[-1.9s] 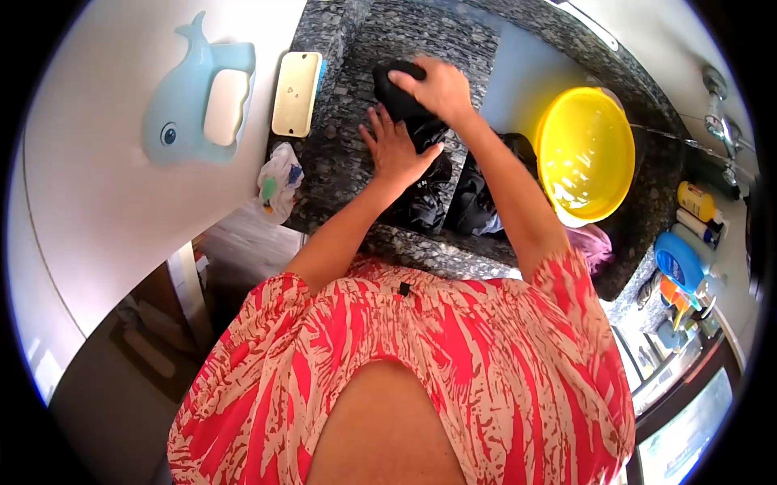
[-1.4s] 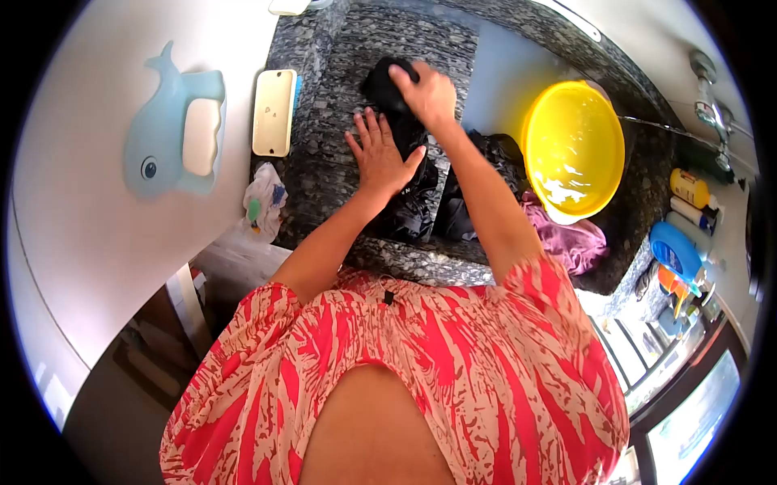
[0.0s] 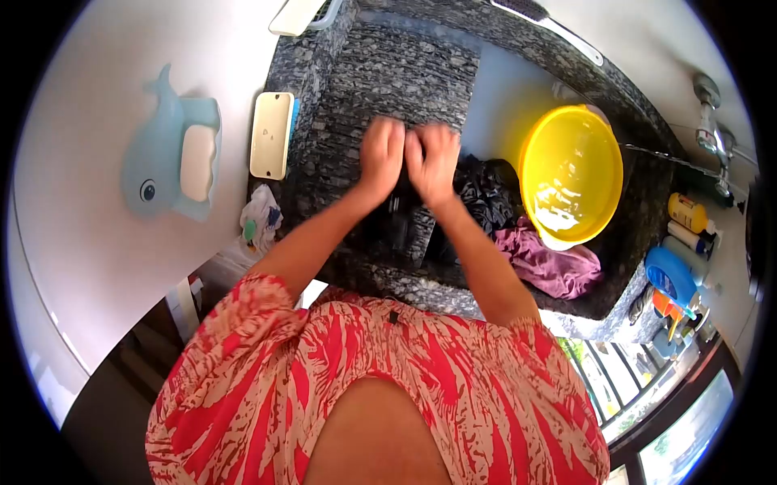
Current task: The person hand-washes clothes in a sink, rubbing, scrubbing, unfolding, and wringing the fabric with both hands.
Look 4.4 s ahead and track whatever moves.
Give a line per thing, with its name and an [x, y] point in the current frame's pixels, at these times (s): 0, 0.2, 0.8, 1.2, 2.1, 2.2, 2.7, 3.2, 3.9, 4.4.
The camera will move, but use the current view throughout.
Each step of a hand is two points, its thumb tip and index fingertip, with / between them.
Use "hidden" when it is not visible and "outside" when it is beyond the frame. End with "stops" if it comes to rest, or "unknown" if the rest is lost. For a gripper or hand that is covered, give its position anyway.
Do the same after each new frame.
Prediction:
wet black garment: [396, 200] [397, 189] [395, 186] [396, 187] [391, 185] [393, 175] [392, 176] [403, 155] [392, 143] [386, 147]
left hand: [402, 126]/[400, 129] [406, 87]/[401, 92] [406, 73]/[397, 79] [410, 79]/[404, 80] [406, 99]/[406, 87] [413, 66]/[404, 66] [412, 70]/[399, 67] [384, 181]/[375, 160] [313, 179]/[323, 170] [336, 178]/[333, 171]
right hand: [408, 137]/[414, 133] [415, 94]/[419, 102] [419, 79]/[426, 88] [420, 80]/[425, 90] [416, 102]/[420, 109] [429, 67]/[433, 76] [430, 73]/[432, 85] [427, 100]/[433, 92] [561, 67]/[565, 71] [396, 172]/[401, 158]

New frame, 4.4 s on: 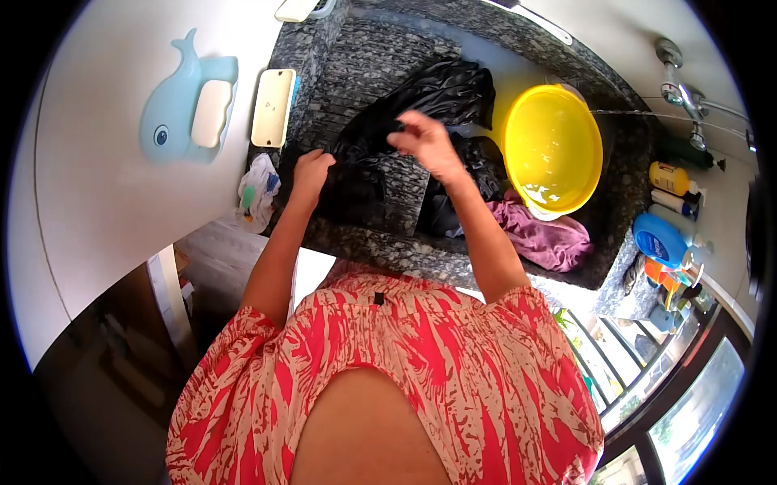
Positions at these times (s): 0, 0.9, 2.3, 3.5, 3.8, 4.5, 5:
wet black garment: [379, 131] [397, 76] [385, 140] [370, 149] [366, 162] [380, 130] [381, 135]
left hand: [331, 158]/[329, 155] [374, 104]/[375, 65] [406, 162]/[369, 112] [401, 156]/[376, 118] [405, 152]/[388, 112] [405, 144]/[371, 105] [405, 144]/[371, 106]
right hand: [391, 141]/[395, 130] [475, 34]/[469, 25] [409, 73]/[421, 72] [385, 95]/[397, 90] [374, 118]/[386, 112] [465, 82]/[450, 84] [378, 64]/[385, 52]

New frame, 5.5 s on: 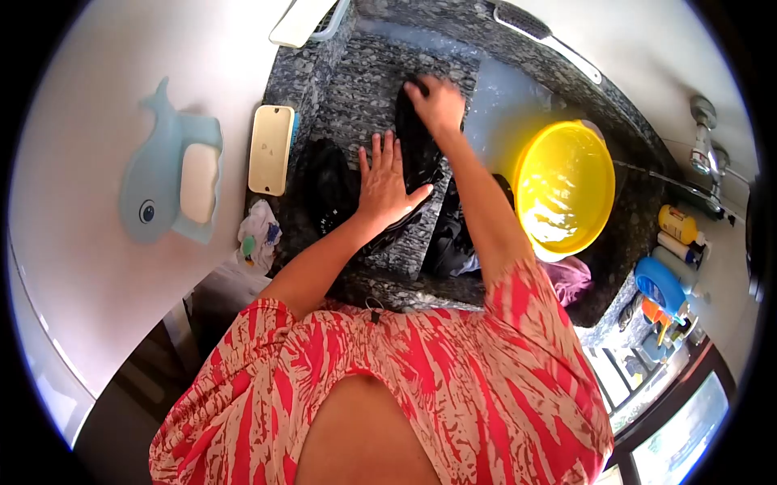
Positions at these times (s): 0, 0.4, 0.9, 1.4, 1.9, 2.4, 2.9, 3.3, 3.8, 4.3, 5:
wet black garment: [401, 170] [408, 165] [373, 208] [375, 209] [381, 204] [424, 151] [410, 159] [410, 165] [406, 233] [398, 228] [402, 196]
left hand: [428, 186]/[398, 141] [428, 180]/[398, 138] [418, 156]/[413, 159] [422, 178]/[416, 180] [429, 151]/[421, 159] [399, 64]/[429, 63] [411, 217]/[403, 219] [382, 96]/[360, 83] [411, 171]/[404, 164] [410, 150]/[411, 148] [422, 94]/[410, 95]
right hand: [410, 88]/[421, 83] [415, 76]/[434, 73] [430, 162]/[427, 162] [422, 179]/[424, 181] [432, 149]/[432, 162] [462, 174]/[443, 190] [440, 116]/[459, 85] [502, 101]/[474, 100] [412, 173]/[417, 167] [417, 153]/[419, 152] [435, 95]/[436, 99]

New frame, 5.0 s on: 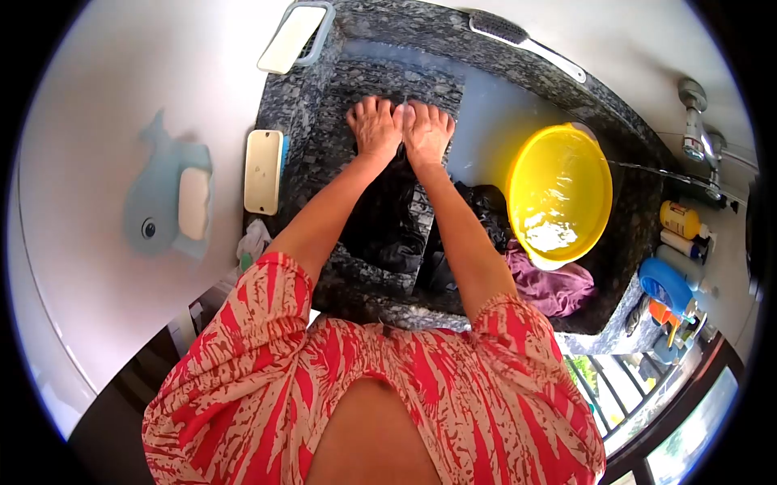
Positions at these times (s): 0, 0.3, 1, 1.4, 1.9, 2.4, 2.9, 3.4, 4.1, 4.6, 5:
wet black garment: [388, 209] [383, 219] [392, 208] [393, 203] [396, 204] [391, 243] [400, 233] [402, 214] [459, 187] [417, 185] [417, 190]
left hand: [399, 107]/[388, 109] [394, 135]/[390, 141] [395, 117]/[387, 124] [398, 107]/[393, 109] [392, 115]/[385, 120] [387, 194]/[384, 194] [388, 176]/[385, 181] [394, 172]/[362, 155] [343, 261]/[346, 259] [357, 243]/[355, 237] [370, 228]/[359, 211]
right hand: [411, 107]/[414, 111] [402, 134]/[404, 143] [406, 120]/[409, 124] [406, 109]/[411, 113] [402, 114]/[414, 106] [398, 194]/[400, 187] [393, 176]/[399, 177] [421, 167]/[420, 168] [610, 117]/[597, 105] [474, 178]/[489, 163] [514, 138]/[498, 136]

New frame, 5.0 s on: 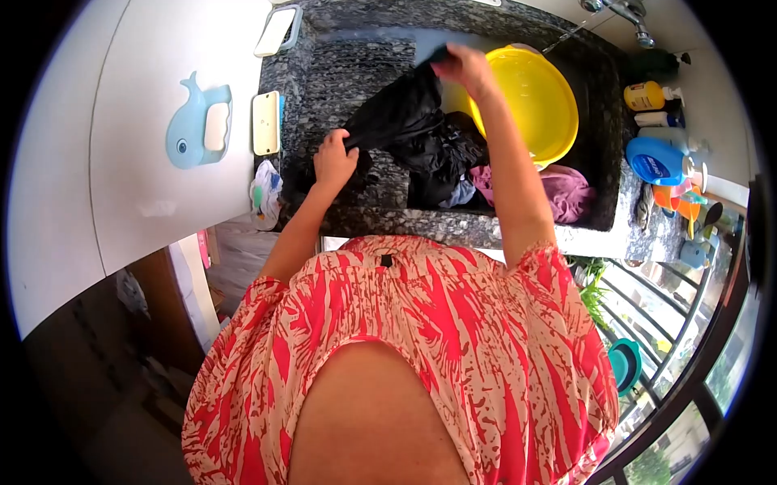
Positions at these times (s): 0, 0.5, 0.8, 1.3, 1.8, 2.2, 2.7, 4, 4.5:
wet black garment: [395, 119] [376, 113] [367, 104] [377, 125] [380, 144] [345, 54] [360, 118] [376, 133] [380, 120]
left hand: [356, 148]/[345, 136] [347, 157]/[318, 140] [327, 130]/[333, 131] [349, 168]/[339, 159] [369, 194]/[358, 175] [335, 125]/[303, 103] [363, 144]/[318, 124] [388, 128]/[344, 110] [387, 124]/[349, 108]
right hand: [449, 45]/[440, 51] [412, 157]/[419, 155] [475, 65]/[472, 61] [436, 91]/[436, 90] [364, 106]/[368, 94] outside [362, 70]/[367, 49] [352, 69]/[361, 56] [355, 60]/[356, 49]

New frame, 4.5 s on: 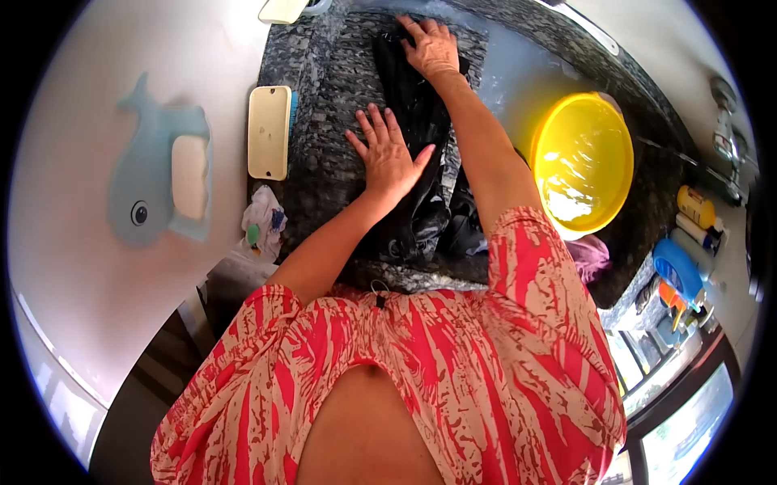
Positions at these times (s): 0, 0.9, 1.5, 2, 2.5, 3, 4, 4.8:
wet black garment: [422, 136] [421, 132] [418, 144] [421, 156] [422, 166] [411, 156] [415, 182] [414, 210]
left hand: [431, 146]/[384, 111] [430, 142]/[387, 104] [435, 147]/[389, 108] [434, 147]/[387, 108] [433, 147]/[390, 107] [394, 101]/[370, 80] [427, 98]/[423, 103] [424, 136]/[416, 145]
right hand: [403, 42]/[407, 26] [414, 17]/[429, 12] [460, 98]/[464, 98] [407, 82]/[417, 74] [397, 95]/[413, 95] [389, 68]/[400, 69] [435, 88]/[438, 102] [432, 138]/[432, 148]

